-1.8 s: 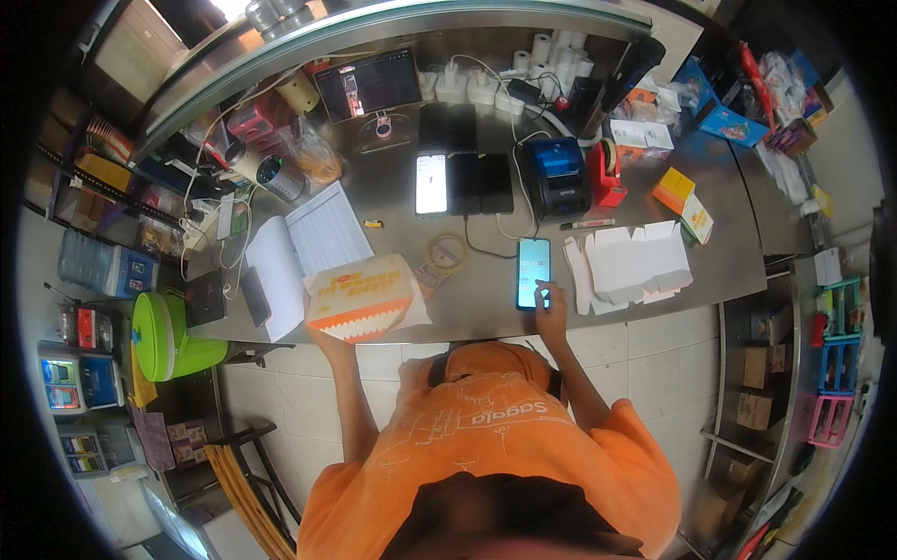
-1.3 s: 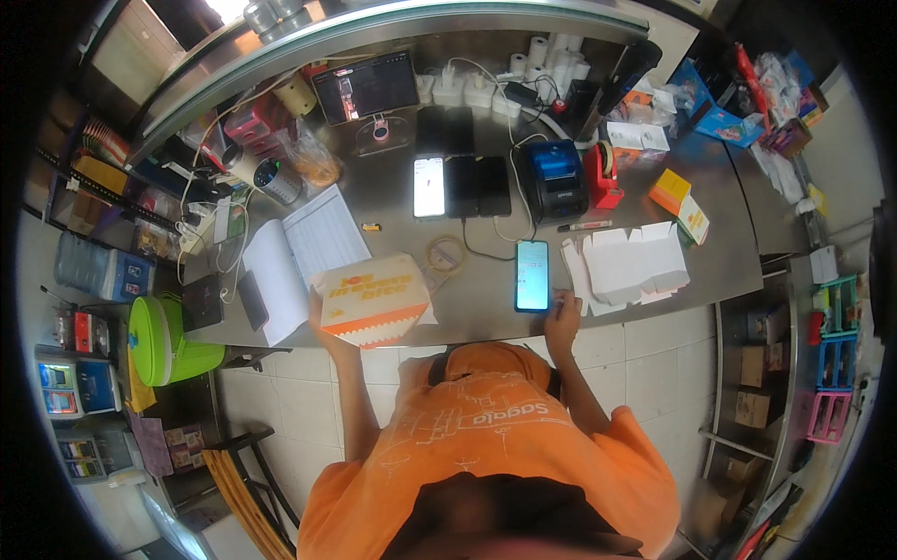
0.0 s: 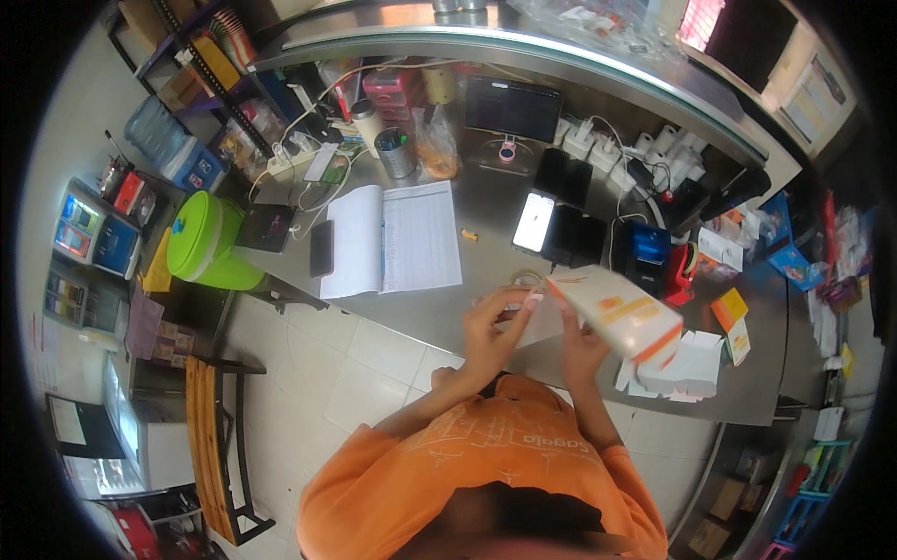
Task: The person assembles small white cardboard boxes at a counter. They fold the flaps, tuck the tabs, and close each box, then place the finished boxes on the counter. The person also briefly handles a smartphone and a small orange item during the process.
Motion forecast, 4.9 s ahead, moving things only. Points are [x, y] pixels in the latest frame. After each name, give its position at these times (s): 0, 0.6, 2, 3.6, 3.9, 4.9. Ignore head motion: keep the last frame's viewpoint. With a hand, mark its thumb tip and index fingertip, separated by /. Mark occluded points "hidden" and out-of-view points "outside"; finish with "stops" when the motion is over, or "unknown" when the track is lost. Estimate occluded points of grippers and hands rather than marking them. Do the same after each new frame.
white, yellow and orange printed food box: [610, 314] [600, 333] [500, 282] [562, 292] [561, 298] [446, 305]
left hand: [530, 309]/[532, 297] [539, 317]/[540, 303] [499, 312]/[502, 282] [516, 289]/[517, 283] [507, 289]/[506, 281] [388, 262]/[385, 275]
right hand: [580, 298]/[583, 284] [564, 298]/[555, 281] [517, 281]/[531, 262] [532, 297]/[533, 276] [520, 295]/[523, 274] [589, 341]/[586, 333]

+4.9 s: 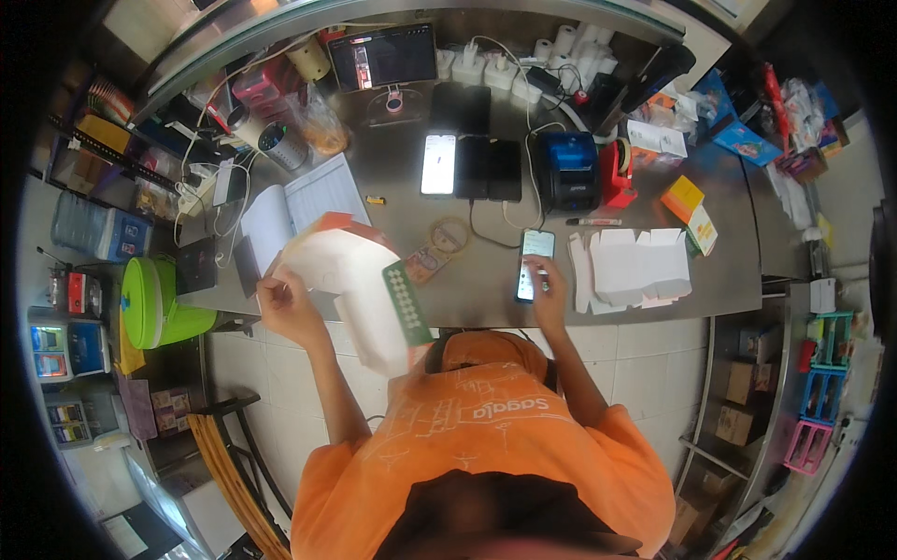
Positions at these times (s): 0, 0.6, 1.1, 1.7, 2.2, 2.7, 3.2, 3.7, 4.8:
white, yellow and orange printed food box: [359, 287] [359, 293] [428, 311] [430, 324] [429, 333] [415, 335] [438, 291] [443, 270] [704, 204]
left hand: [287, 267]/[289, 280] [286, 273]/[292, 286] [353, 277]/[345, 271] [373, 304]/[374, 298] [390, 300]/[380, 292] [383, 294]/[371, 291] [403, 296]/[407, 285] [427, 284]/[431, 271] [678, 183]/[668, 154]
right hand: [529, 273]/[523, 266] [547, 276]/[546, 264] [424, 281]/[407, 254] [408, 273]/[394, 263] [399, 294]/[392, 289] [396, 305]/[393, 296] [481, 216]/[477, 197] [472, 299]/[464, 272] [719, 238]/[722, 224]

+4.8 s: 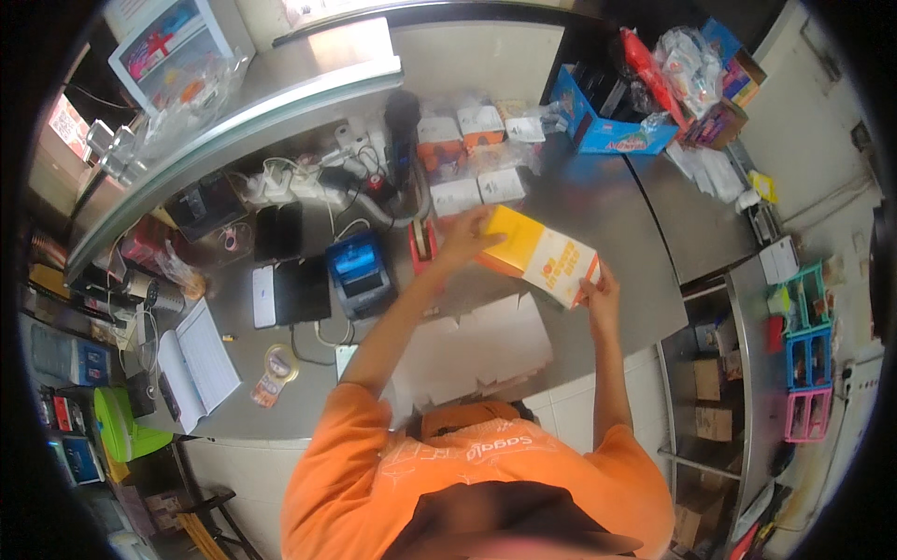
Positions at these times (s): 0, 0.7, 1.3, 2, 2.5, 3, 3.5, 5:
white, yellow and orange printed food box: [540, 256] [549, 272] [544, 263] stops
smartphone with light blue screen: [346, 361] [346, 361] [346, 361] [346, 361] [351, 367] [300, 238] [311, 226] [310, 230]
left hand: [501, 241]/[489, 208] [519, 250]/[516, 235] [511, 268]/[512, 244] [418, 368]/[392, 352] [367, 380]/[329, 371] [313, 252]/[274, 234] [327, 236]/[297, 225] [382, 301]/[373, 280]
right hand: [581, 283]/[588, 261] [582, 302]/[590, 288] [552, 305]/[565, 269] [436, 337]/[432, 332] [445, 329]/[445, 325] [451, 329]/[448, 324] [449, 328]/[446, 319] [462, 316]/[442, 306]

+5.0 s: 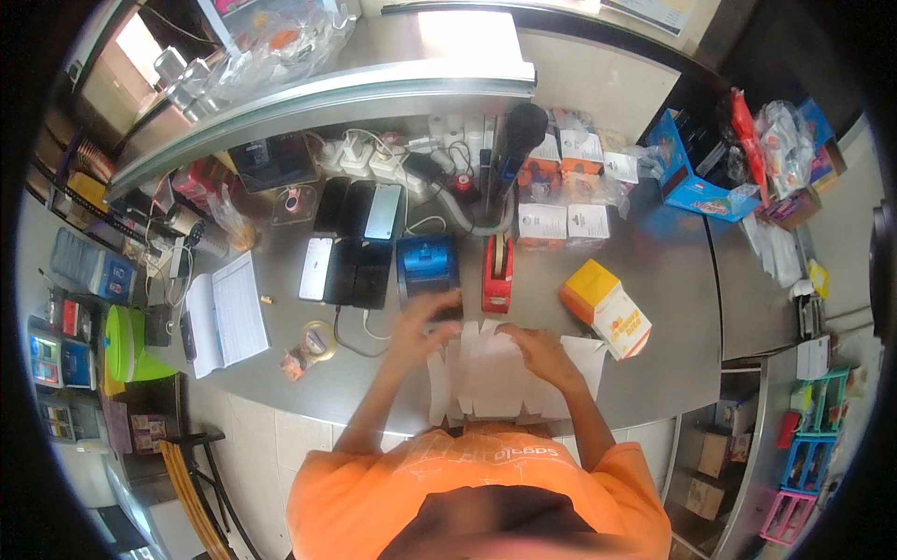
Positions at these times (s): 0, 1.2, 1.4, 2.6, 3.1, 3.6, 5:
white, yellow and orange printed food box: [521, 374] [530, 412] [525, 429] [537, 421] [516, 420] [549, 445] [558, 405]
left hand: [449, 313]/[445, 289] [484, 368]/[471, 357] [487, 382]/[470, 376] [473, 405]/[478, 399] [395, 365]/[375, 340] [442, 366]/[455, 346] [487, 393]/[483, 397]
right hand: [519, 344]/[503, 329] [492, 362]/[486, 355] [496, 376]/[489, 370] [483, 394]/[483, 375] [512, 363]/[541, 342] [509, 395]/[523, 382] [502, 391]/[508, 372]

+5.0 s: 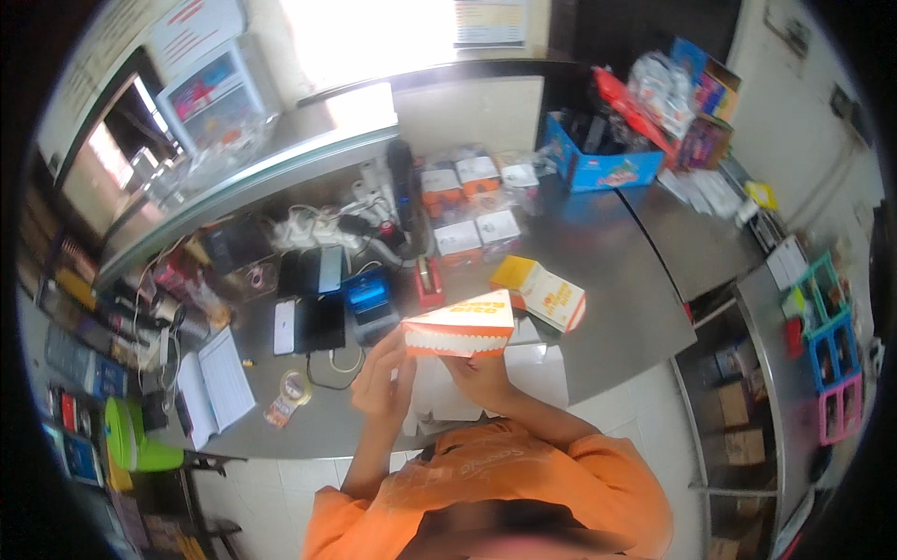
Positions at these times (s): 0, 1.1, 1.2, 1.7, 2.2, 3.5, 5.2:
white, yellow and orange printed food box: [460, 333] [370, 364] [365, 352] [363, 336] [357, 395] [473, 359] [475, 372]
left hand: [410, 350]/[402, 347] [272, 336]/[291, 335] [278, 330]/[284, 333] [405, 345]/[387, 329] [406, 358]/[393, 339] [419, 379]/[417, 370] [422, 365]/[406, 351]
right hand: [430, 354]/[429, 335] [438, 357]/[438, 339] [441, 356]/[436, 341] [450, 336]/[441, 329] [430, 348]/[421, 340] [446, 323]/[453, 283] [448, 378]/[446, 339]

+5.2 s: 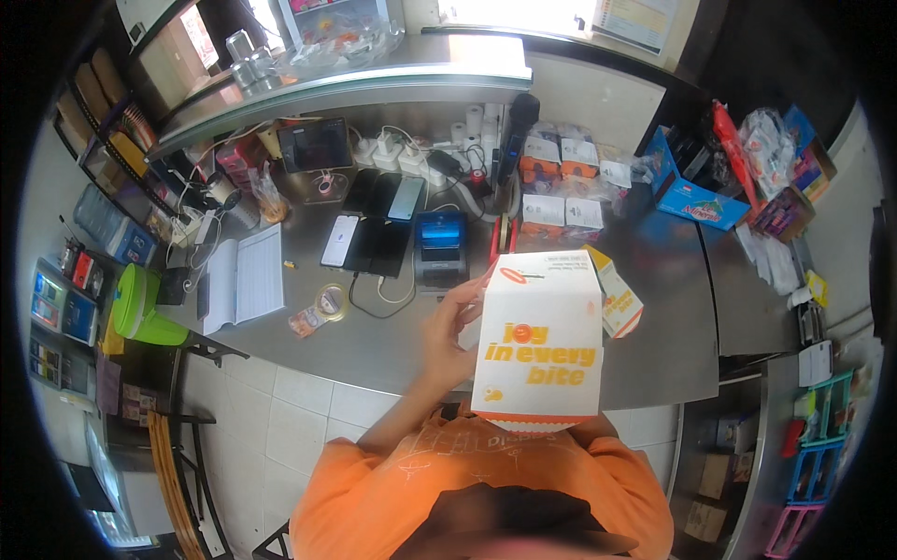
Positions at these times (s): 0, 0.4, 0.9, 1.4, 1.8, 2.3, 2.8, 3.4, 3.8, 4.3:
white, yellow and orange printed food box: [541, 336] [518, 335] [461, 304] [482, 278] [518, 312] [535, 307] [519, 316] [495, 323] [504, 344] [489, 346]
left hand: [492, 312]/[481, 292] [458, 300]/[466, 292] [380, 292]/[406, 270] [486, 323]/[487, 293] [466, 307]/[461, 301] [480, 313]/[477, 299] [464, 298]/[459, 298] [450, 286]/[445, 279] [476, 316]/[476, 312] [471, 305]/[461, 303]
right hand: [513, 332]/[524, 293] [491, 308]/[490, 282] [567, 253]/[542, 253] [519, 280]/[521, 286] [488, 313]/[492, 305] [493, 310]/[500, 284] [491, 308]/[492, 295] [513, 298]/[511, 288] [510, 291]/[508, 283] [483, 318]/[488, 304]

